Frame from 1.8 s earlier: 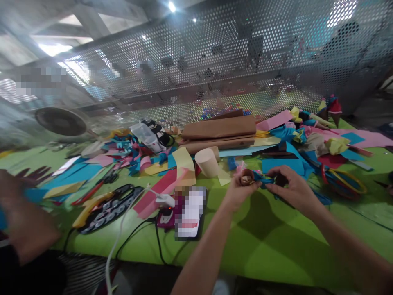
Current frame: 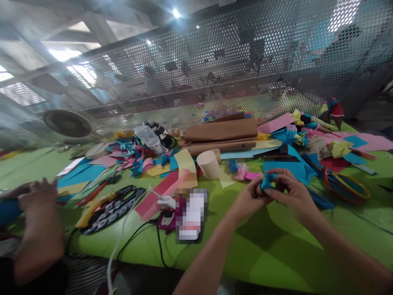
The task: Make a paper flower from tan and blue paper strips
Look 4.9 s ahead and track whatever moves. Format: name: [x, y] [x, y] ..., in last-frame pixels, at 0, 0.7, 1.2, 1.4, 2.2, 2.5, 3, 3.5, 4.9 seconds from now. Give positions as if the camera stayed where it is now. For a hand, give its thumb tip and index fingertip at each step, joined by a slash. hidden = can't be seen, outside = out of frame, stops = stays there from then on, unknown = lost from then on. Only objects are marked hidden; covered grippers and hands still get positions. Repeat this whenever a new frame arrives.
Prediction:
blue paper strip: [266, 184] [262, 187] [262, 191] [262, 192] [262, 193] [263, 193] [262, 189] [268, 194] [266, 188]
left hand: [278, 201]/[271, 182] [263, 185]/[266, 185] [270, 199]/[266, 184] [271, 201]/[266, 182] [271, 201]/[271, 184] [270, 200]/[271, 181] [263, 188]/[268, 180] [271, 197]/[272, 189] [275, 199]/[270, 187]
right hand: [265, 188]/[266, 184] [268, 191]/[260, 183] [271, 196]/[264, 187] [269, 200]/[264, 188] [267, 200]/[262, 187] [266, 198]/[263, 187] [267, 195]/[264, 178] [270, 188]/[272, 188] [268, 191]/[279, 187]

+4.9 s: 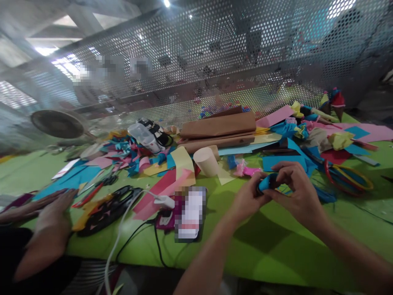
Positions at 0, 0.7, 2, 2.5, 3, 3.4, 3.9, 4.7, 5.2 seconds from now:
tan paper cone: [259, 188] [258, 189] [256, 195] [256, 195] [257, 195] [258, 196] [257, 194] [256, 197] [257, 199]
left hand: [276, 195]/[270, 183] [281, 199]/[268, 179] [260, 179]/[265, 176] [259, 177]/[263, 175] [260, 176]/[264, 176] [262, 179]/[265, 181] [259, 176]/[263, 176] [258, 177]/[263, 178] [263, 181]/[267, 184]
right hand: [268, 187]/[279, 182] [264, 187]/[272, 195] [274, 186]/[267, 192] [271, 185]/[264, 185] [265, 190]/[262, 194] [266, 191]/[266, 198] [264, 191]/[261, 193] [265, 189]/[268, 190] [270, 184]/[263, 177]

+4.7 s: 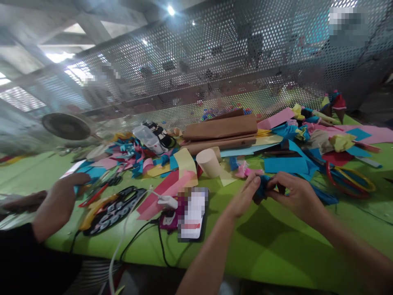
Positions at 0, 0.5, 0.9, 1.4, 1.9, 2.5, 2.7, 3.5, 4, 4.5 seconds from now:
tan paper cone: [257, 197] [259, 200] [259, 197] [259, 195] [259, 192] [260, 195] [260, 194] [261, 191] [259, 189] [258, 186]
blue paper strip: [263, 186] [266, 190] [267, 191] [267, 192] [262, 181] [262, 181] [262, 180] [264, 179] [270, 181] [268, 185]
left hand: [259, 178]/[265, 180] [264, 182]/[269, 185] [266, 183]/[269, 177] [268, 192]/[272, 184] [262, 185]/[263, 177] [262, 179]/[263, 179] [261, 179]/[262, 180] [263, 181]/[271, 175] [265, 182]/[274, 170] [265, 201]/[266, 178]
right hand: [267, 190]/[269, 191] [271, 185]/[264, 178] [269, 184]/[269, 181] [269, 184]/[272, 181] [268, 190]/[264, 189] [270, 186]/[266, 188] [271, 185]/[267, 185] [270, 183]/[269, 178] [269, 185]/[267, 181] [268, 189]/[264, 183]

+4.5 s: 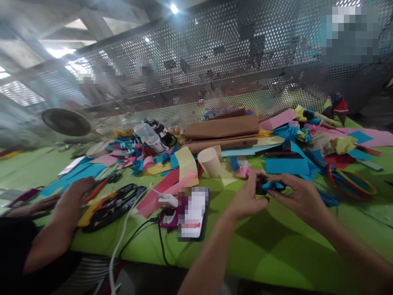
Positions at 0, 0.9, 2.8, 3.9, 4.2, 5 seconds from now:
blue paper strip: [270, 186] [273, 183] [272, 184] [266, 179] [266, 178] [268, 182]
left hand: [266, 202]/[268, 179] [273, 192]/[276, 179] unknown

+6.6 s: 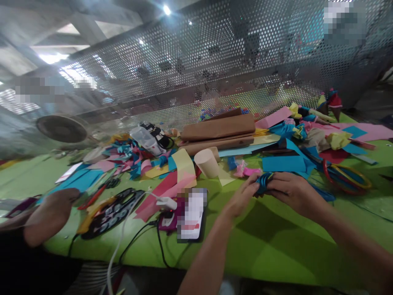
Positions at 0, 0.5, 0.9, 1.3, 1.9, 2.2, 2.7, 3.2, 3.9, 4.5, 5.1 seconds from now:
left hand: [260, 184]/[266, 179] [259, 186]/[266, 180] [257, 186]/[263, 177] [261, 188]/[268, 183] [261, 186]/[269, 181] [260, 187]/[267, 179] [256, 189]/[267, 181] [256, 190]/[268, 181] [257, 187]/[268, 176] [260, 180]/[268, 172] [268, 196]/[270, 171]
right hand: [268, 189]/[261, 191] [270, 190]/[260, 192] [268, 194]/[263, 196] [267, 194]/[265, 196] [268, 193]/[264, 195] [269, 195]/[259, 197] [267, 199]/[261, 204] [268, 198]/[261, 203] [269, 195]/[263, 198] [266, 191]/[261, 192] [267, 190]/[266, 191]

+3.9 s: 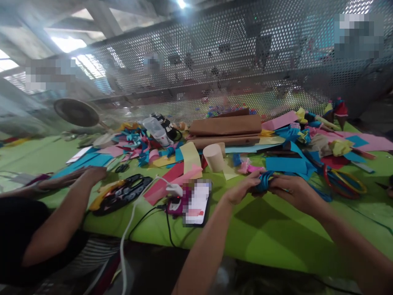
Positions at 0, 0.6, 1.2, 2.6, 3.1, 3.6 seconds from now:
tan paper cone: hidden [259, 188] hidden [258, 178] [260, 180] [262, 179]
blue paper strip: [263, 182] [268, 179] [269, 177] [277, 171] [281, 167] [282, 170]
left hand: [262, 182]/[271, 173] [264, 176]/[272, 170] [271, 190]/[274, 169] [271, 183]/[273, 171] [272, 183]/[278, 179] [270, 184]/[273, 177]
right hand: [271, 190]/[265, 192] [269, 186]/[264, 187] [270, 186]/[268, 187] [276, 180]/[273, 179] [279, 176]/[278, 176] [279, 178]/[278, 178]

